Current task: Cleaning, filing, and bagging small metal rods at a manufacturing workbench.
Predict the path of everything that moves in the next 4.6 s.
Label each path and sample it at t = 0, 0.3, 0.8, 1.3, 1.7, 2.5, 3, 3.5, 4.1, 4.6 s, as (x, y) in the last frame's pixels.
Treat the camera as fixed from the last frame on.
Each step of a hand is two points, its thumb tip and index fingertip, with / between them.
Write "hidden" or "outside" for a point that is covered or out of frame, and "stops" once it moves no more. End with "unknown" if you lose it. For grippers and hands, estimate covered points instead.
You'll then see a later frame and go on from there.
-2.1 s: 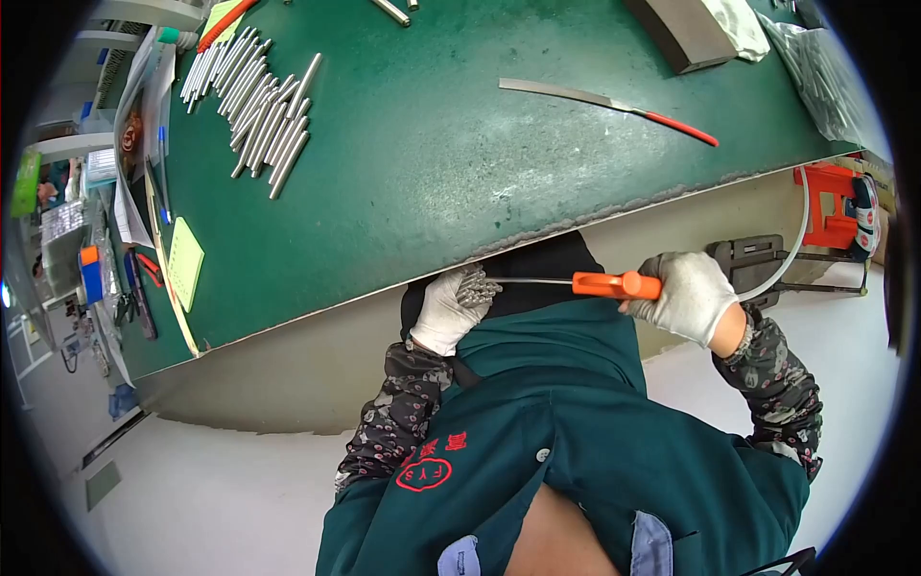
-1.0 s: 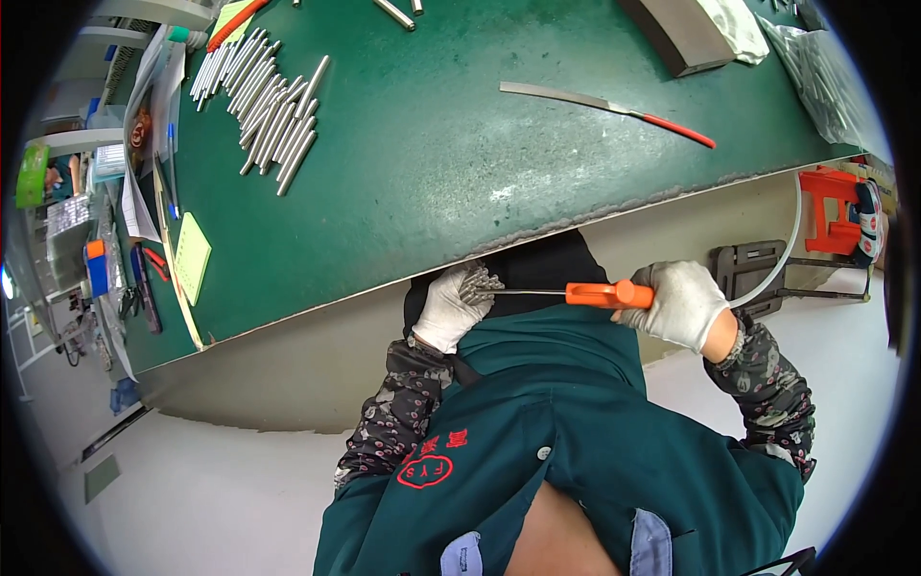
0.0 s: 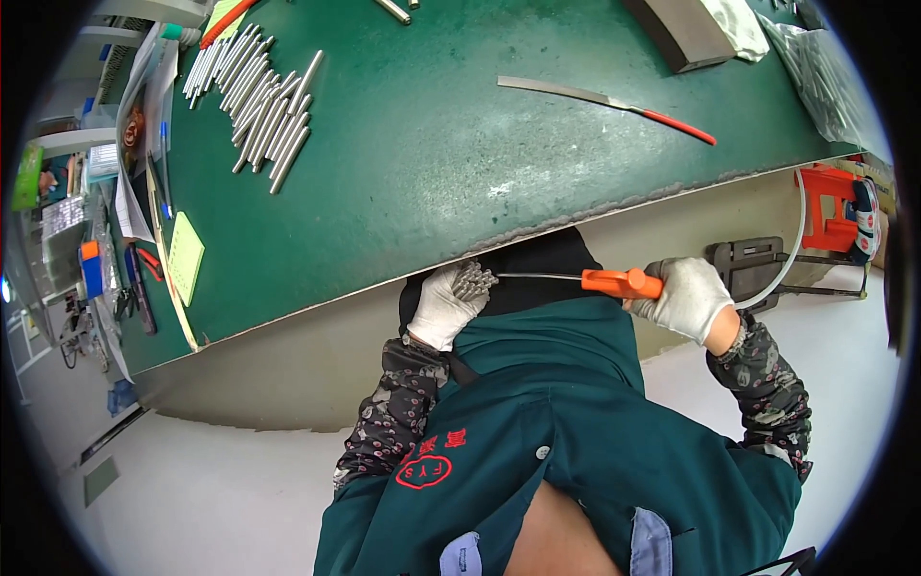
orange air blow gun: (619, 282) (614, 285) (611, 277) (608, 268) (601, 288) (615, 284) (611, 283) (627, 279) hidden hidden
bundle of small metal rods: (473, 281) (473, 280) (473, 283) (478, 280) (478, 280) (475, 275) (474, 282) (476, 272) (460, 267) (459, 264)
left hand: (489, 297)/(481, 271) (485, 299)/(483, 283) (489, 299)/(486, 280) (493, 298)/(492, 280) (491, 298)/(491, 280) (490, 297)/(488, 282) (489, 299)/(485, 279) (489, 287)/(484, 261) (473, 281)/(464, 266) (467, 281)/(469, 260)
right hand: (628, 314)/(648, 298) (628, 307)/(651, 294) (625, 301)/(644, 284) (621, 295)/(644, 282) (616, 309)/(639, 291) (628, 310)/(649, 293) (624, 302)/(645, 288) (636, 309)/(655, 287) unknown

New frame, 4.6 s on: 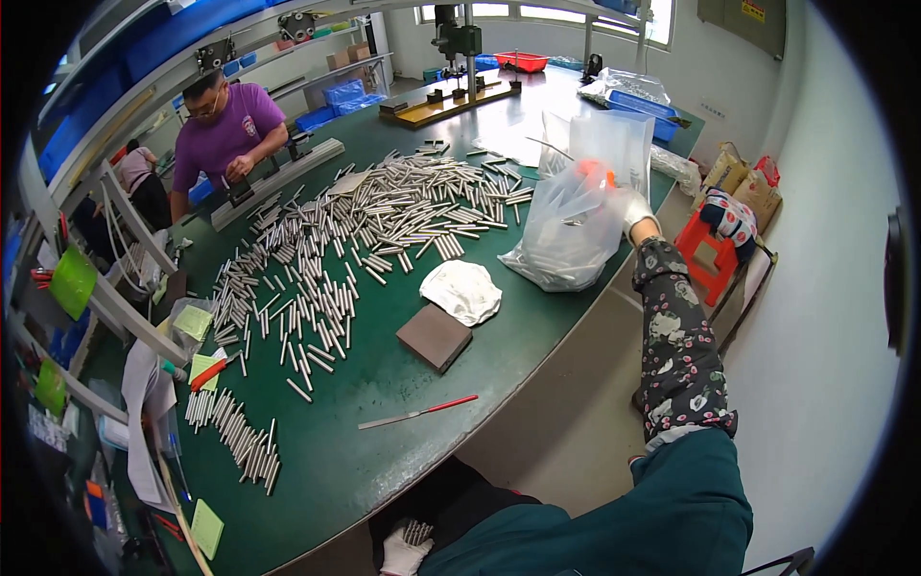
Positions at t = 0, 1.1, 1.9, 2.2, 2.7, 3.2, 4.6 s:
orange air blow gun: (597, 176) (571, 215) hidden hidden hidden hidden hidden
left hand: (429, 542)/(424, 527) (431, 540)/(417, 527) (456, 537)/(429, 519) stops
right hand: (602, 193)/(612, 187) (637, 219)/(629, 220) (443, 542)/(431, 527) stops

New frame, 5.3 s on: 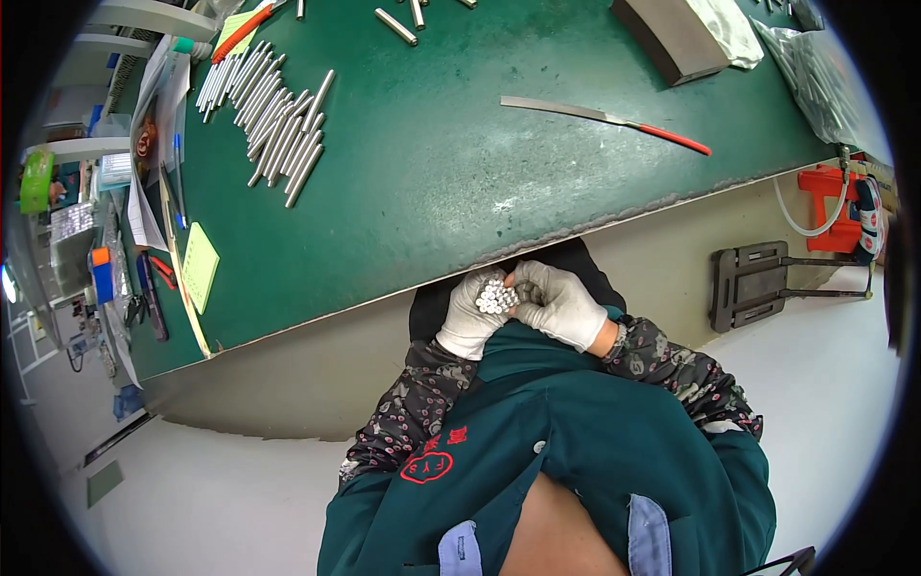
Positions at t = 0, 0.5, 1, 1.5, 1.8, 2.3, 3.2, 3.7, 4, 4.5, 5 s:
bundle of small metal rods: (497, 297) (498, 299) (496, 295) (497, 297) (496, 293) (506, 336) (483, 139) (489, 131) stops
brown sanding block: (671, 39) (671, 39) (671, 39) (671, 39) (671, 39) (671, 39) (671, 39) (671, 39) (671, 39) (646, 23) (648, 38)
left hand: (520, 312)/(503, 277) (516, 314)/(505, 280) (520, 306)/(504, 278) (519, 305)/(506, 281) (519, 299)/(506, 275) (559, 352)/(533, 268) (535, 177)/(491, 74) (542, 173)/(456, 36) (538, 165)/(439, 28) (523, 171)/(436, 29) (522, 168)/(440, 27)
right hand: (510, 313)/(505, 287) (514, 315)/(507, 290) (510, 313)/(507, 287) (515, 310)/(509, 290) (511, 295)/(508, 283) (536, 374)/(522, 285) (506, 171)/(498, 115) (516, 164)/(507, 110) (537, 160)/(526, 116) (645, 62)/(678, 17) (669, 70)/(668, 15)

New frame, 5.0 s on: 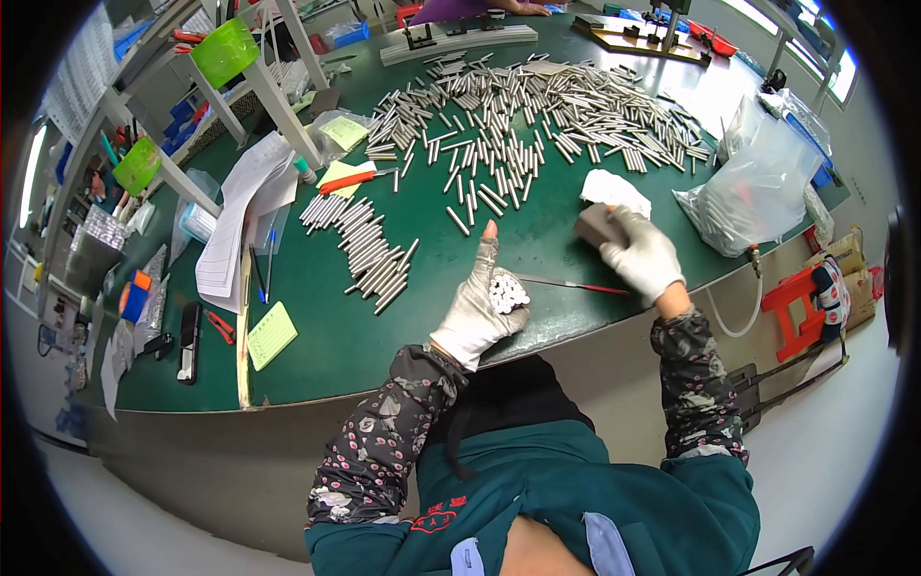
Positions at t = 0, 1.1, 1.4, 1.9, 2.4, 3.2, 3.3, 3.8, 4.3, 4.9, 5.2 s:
brown sanding block: (600, 229) (564, 231) (524, 280) (521, 276) (523, 264) (560, 244) (566, 248) (553, 261) (572, 249) (577, 257) (577, 257)
left hand: (520, 317)/(485, 226) (526, 320)/(496, 230) (529, 318)/(492, 228) (531, 303)/(492, 223) (536, 316)/(493, 220) (532, 313)/(497, 222) (530, 320)/(499, 229) stops
right hand: (611, 248)/(614, 210) (577, 261)/(566, 222) (553, 287)/(533, 252) (549, 296)/(528, 258) (550, 281)/(532, 241) (568, 293)/(554, 252) (578, 279)/(569, 237) (571, 291)/(560, 249) (579, 274)/(573, 234) (513, 312)/(506, 272) (508, 311)/(504, 275)

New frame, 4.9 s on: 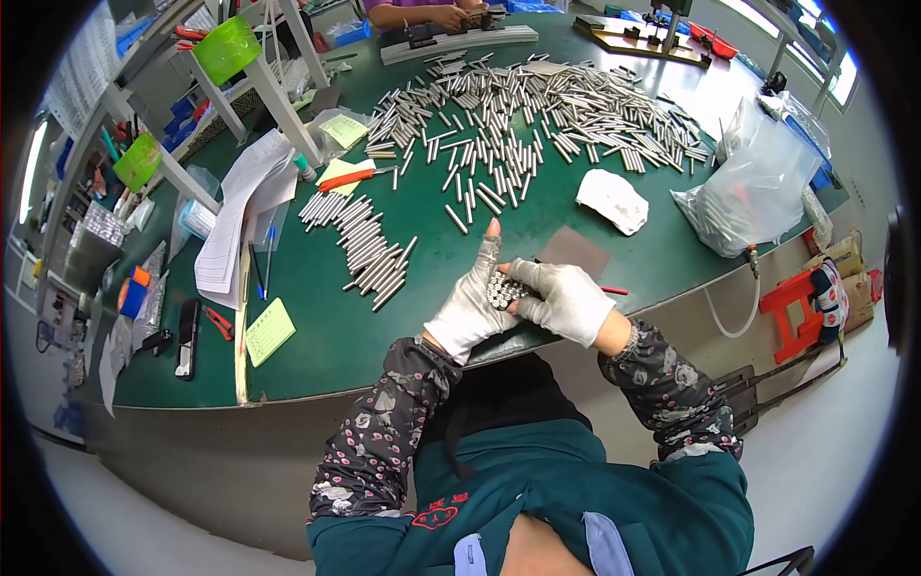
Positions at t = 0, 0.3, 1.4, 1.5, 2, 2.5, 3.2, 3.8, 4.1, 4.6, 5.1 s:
bundle of small metal rods: (505, 289) (500, 291) (486, 279) (488, 285) (492, 286) (494, 286) (502, 286) (509, 287) (504, 289) (500, 289) (495, 282)
left hand: (529, 320)/(494, 226) (528, 327)/(500, 227) (506, 319)/(497, 227) (509, 319)/(496, 227) (521, 328)/(501, 234) (522, 319)/(509, 234) (528, 294)/(536, 243) (524, 303)/(521, 244) (522, 315)/(490, 220) (520, 324)/(485, 227) (512, 308)/(482, 223)
right hand: (510, 309)/(503, 270) (505, 308)/(501, 273) (489, 292)/(493, 274) (491, 296)/(492, 272) (509, 307)/(508, 288) (501, 305)/(509, 298) (424, 258)/(412, 252) (472, 252)/(471, 240) (511, 308)/(503, 262) (508, 302)/(499, 267) (500, 295)/(495, 262)

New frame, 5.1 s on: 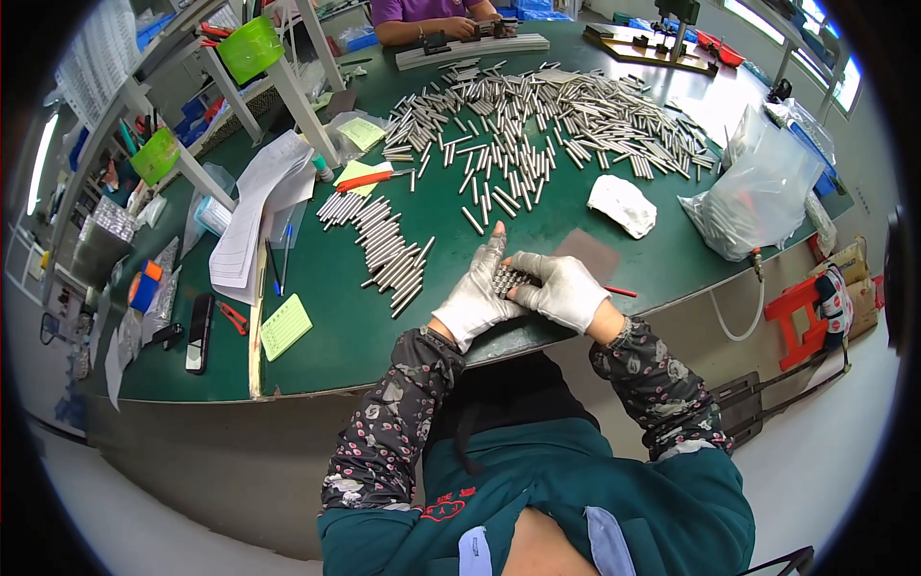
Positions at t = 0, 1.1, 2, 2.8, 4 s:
bundle of small metal rods: (509, 282) (503, 284) (514, 283) (516, 287) (486, 297)
brown sanding block: (587, 255) (538, 274) (552, 237) (575, 224) (580, 248)
left hand: (525, 309)/(497, 226) (526, 311)/(496, 221) (530, 315)/(497, 224) (528, 314)/(498, 225) (513, 325)/(475, 236)
right hand: (514, 295)/(510, 263) (544, 306)/(533, 258) (545, 279)/(535, 238) (567, 252)/(565, 221) (502, 312)/(499, 286)

